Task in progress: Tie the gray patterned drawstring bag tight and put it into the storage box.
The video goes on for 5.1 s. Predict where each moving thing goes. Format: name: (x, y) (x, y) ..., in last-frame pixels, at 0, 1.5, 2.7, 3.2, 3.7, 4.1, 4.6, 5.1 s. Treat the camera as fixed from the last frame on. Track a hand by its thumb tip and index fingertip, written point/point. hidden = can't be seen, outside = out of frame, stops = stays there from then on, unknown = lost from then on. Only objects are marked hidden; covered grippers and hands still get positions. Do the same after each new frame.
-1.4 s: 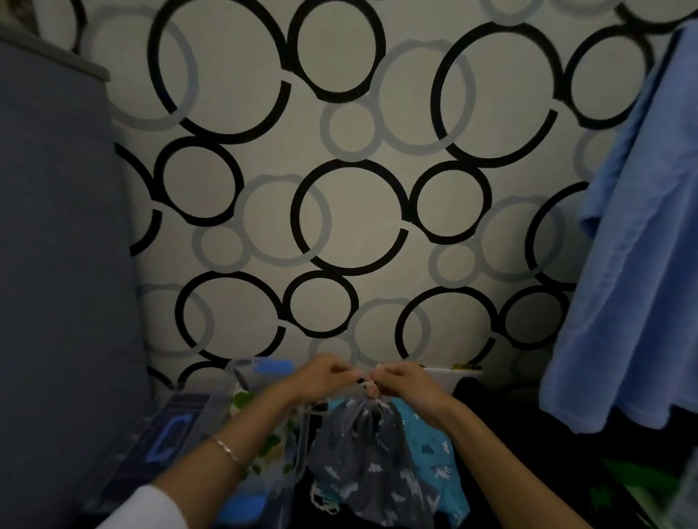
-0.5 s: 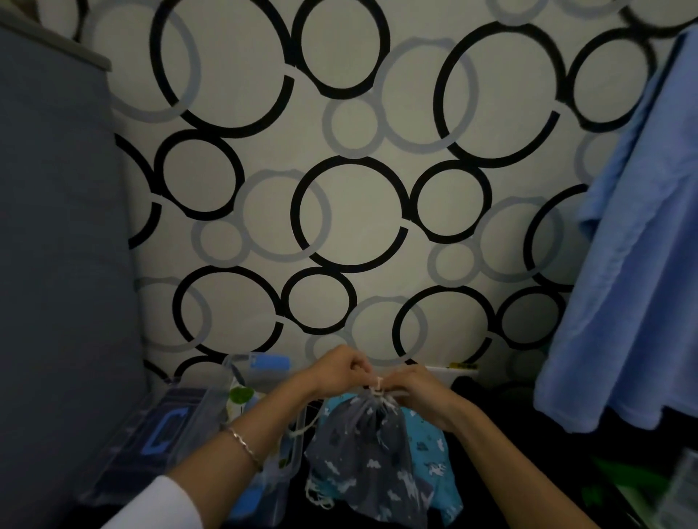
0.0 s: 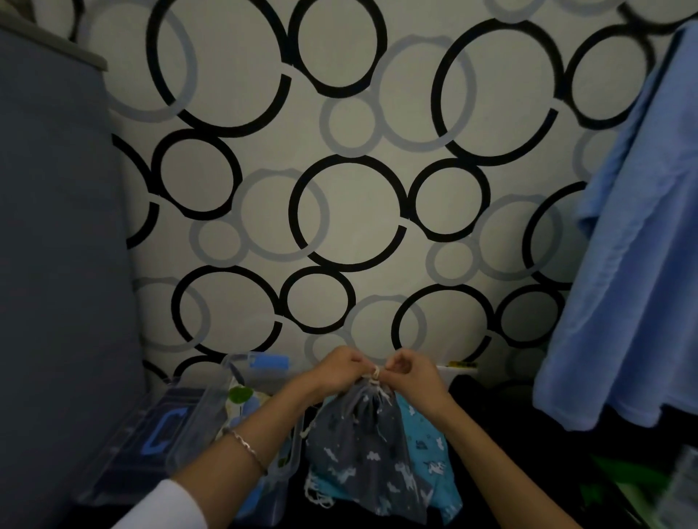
gray patterned drawstring bag: (365, 449) (362, 463) (362, 462) (363, 459) (364, 460) (365, 451) (362, 357) (254, 364)
left hand: (372, 368)/(365, 377) (377, 379)/(378, 382) (377, 384)/(374, 388) (378, 378)/(366, 392) (356, 386)/(355, 397) (356, 361)/(345, 381) (312, 336)/(385, 365) (231, 334)/(264, 348)
right hand: (374, 374)/(384, 373) (369, 404)/(376, 410) (379, 398)/(386, 404) (372, 378)/(376, 392) (407, 389)/(411, 402) (372, 390)/(372, 399) (363, 308)/(353, 302) (256, 417)/(251, 421)

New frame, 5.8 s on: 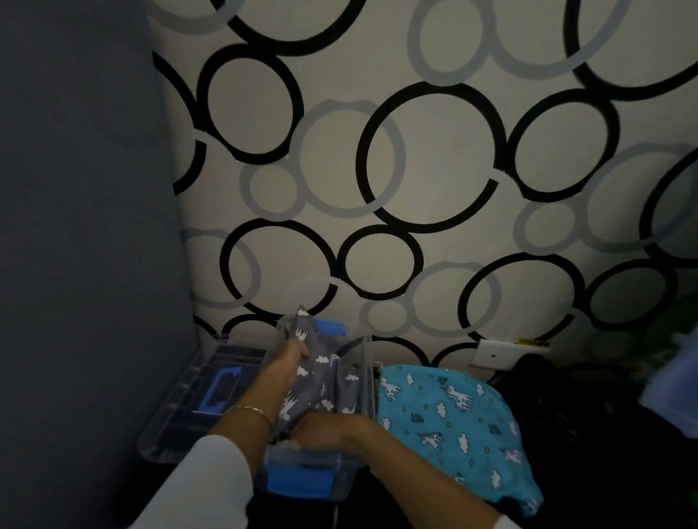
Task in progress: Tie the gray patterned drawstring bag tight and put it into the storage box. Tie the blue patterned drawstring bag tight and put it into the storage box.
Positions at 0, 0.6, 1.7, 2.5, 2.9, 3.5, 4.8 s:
gray patterned drawstring bag: (320, 380) (317, 382) (326, 400) (361, 433) stops
blue patterned drawstring bag: (453, 431) (453, 431) (453, 431) (481, 436) (539, 380) (472, 391) (439, 433)
left hand: (303, 349)/(314, 356) (310, 429)/(322, 388) (322, 382)/(313, 339) (428, 408)/(440, 355) (487, 296)/(481, 311) (490, 291)/(463, 303) (350, 320)/(346, 343)
right hand: (291, 443)/(284, 442) (328, 382)/(330, 362) (362, 337)/(358, 330) (453, 381)/(441, 378) (593, 284)/(594, 302) (576, 302)/(557, 307) (600, 384)/(592, 383)

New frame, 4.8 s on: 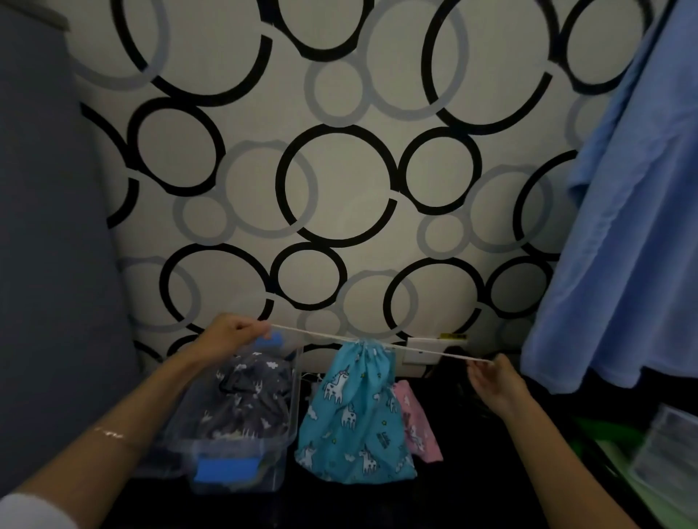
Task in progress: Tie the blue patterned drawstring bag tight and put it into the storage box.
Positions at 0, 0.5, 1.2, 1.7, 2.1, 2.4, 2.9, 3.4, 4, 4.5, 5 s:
blue patterned drawstring bag: (354, 417) (352, 426) (348, 448) (347, 449) (345, 438) (348, 432) (339, 447) (341, 444) (343, 441) (346, 434) (353, 428)
left hand: (269, 325)/(266, 345) (331, 281)/(343, 298) (359, 325)/(360, 345) (360, 372)/(363, 354) (333, 344)/(319, 329) (352, 319)/(355, 307) (395, 267)/(403, 255) (357, 322)/(346, 360) (353, 342)/(346, 365) (359, 334)/(350, 355) (353, 335)/(355, 352)
right hand: (486, 360)/(478, 360) (407, 323)/(405, 320) (339, 350)/(334, 360) (357, 356)/(346, 351) (376, 351)/(374, 364) (359, 353)/(367, 364) (313, 369)/(335, 382) (332, 349)/(331, 371) (354, 338)/(356, 351) (352, 355)/(345, 360) (400, 307)/(380, 314)

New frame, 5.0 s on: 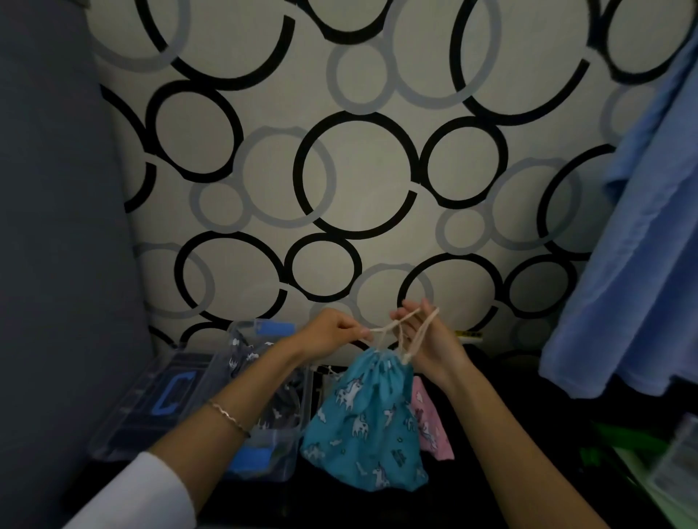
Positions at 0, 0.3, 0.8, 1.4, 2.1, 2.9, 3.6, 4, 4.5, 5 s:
blue patterned drawstring bag: (368, 423) (369, 423) (364, 444) (359, 444) (362, 432) (363, 436) (366, 430) stops
left hand: (369, 329)/(371, 347) (323, 328)/(329, 341) (344, 332)/(348, 337) (381, 327)/(380, 363) (357, 353)/(363, 362) (374, 353)/(375, 362) (384, 347)/(385, 351) (382, 341)/(387, 349) (388, 342)/(390, 355) (379, 353)/(379, 356)
right hand: (418, 302)/(397, 309) (431, 321)/(413, 324) (384, 354)/(389, 380) (368, 349)/(373, 371) (375, 338)/(373, 360) (377, 364)/(374, 358) (385, 357)/(376, 362) (382, 349)/(393, 338) (385, 347)/(383, 349) (404, 339)/(405, 349)

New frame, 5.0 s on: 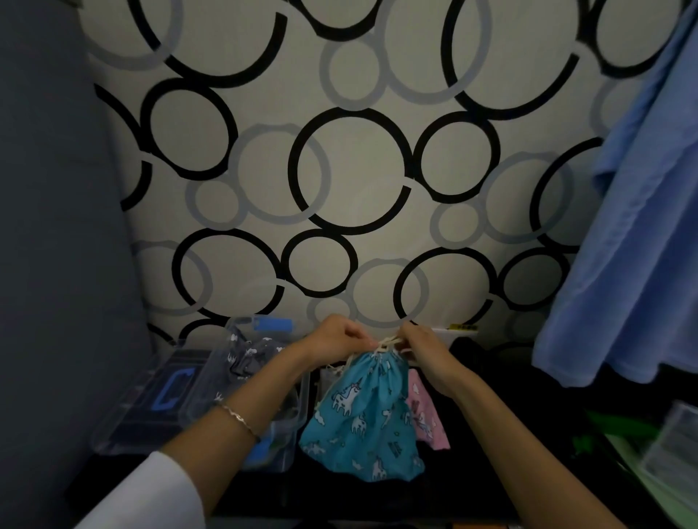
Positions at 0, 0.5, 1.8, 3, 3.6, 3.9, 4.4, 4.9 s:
blue patterned drawstring bag: (364, 419) (363, 423) (360, 437) (358, 434) (360, 432) (361, 427) (359, 420) (377, 344)
left hand: (374, 345)/(375, 348) (373, 346)/(372, 347) (387, 359)/(380, 362) (381, 353)/(380, 359) (382, 350)/(383, 358) (374, 349)/(374, 364) (354, 339)/(349, 352) (341, 319)/(397, 357)
right hand: (399, 332)/(400, 341) (386, 339)/(389, 358) (386, 373)/(383, 368) (378, 362)/(379, 362) (382, 350)/(382, 358) (400, 342)/(395, 357) (366, 371)/(363, 365) (376, 286)/(368, 277)

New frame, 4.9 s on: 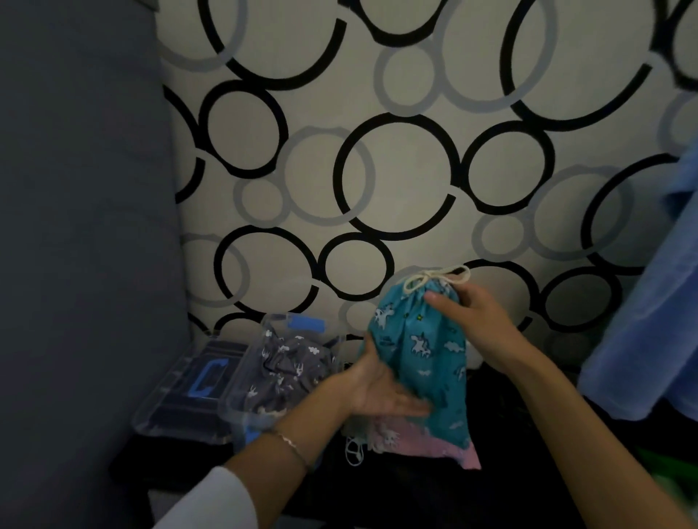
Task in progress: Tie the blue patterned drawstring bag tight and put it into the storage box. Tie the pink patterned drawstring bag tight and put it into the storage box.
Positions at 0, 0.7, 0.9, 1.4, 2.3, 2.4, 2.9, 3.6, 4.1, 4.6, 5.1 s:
blue patterned drawstring bag: (421, 354) (282, 322) (280, 334) (269, 348) (289, 363) (289, 365) (295, 368) (321, 377) stops
pink patterned drawstring bag: (414, 438) (414, 438) (414, 438) (414, 438) (414, 438) (414, 438) (407, 419) (456, 398) (481, 385) (412, 408) (409, 420)
left hand: (381, 326)/(435, 369) (263, 296)/(308, 310) (266, 302)/(298, 316) (293, 341)/(289, 320) (296, 411)/(296, 376) (297, 410)/(298, 373) (313, 378)/(305, 373) (415, 378)/(412, 372) (436, 324)/(433, 332) (387, 337)/(378, 347) (342, 335)/(331, 357)
right hand: (424, 295)/(415, 286) (288, 396)/(288, 391) (276, 413)/(280, 410) (307, 362)/(298, 366) (298, 396)/(290, 355) (300, 398)/(292, 356) (372, 383)/(383, 384) (464, 362)/(465, 374) (520, 330)/(511, 331) (472, 370)/(473, 388) (516, 377)/(526, 389)

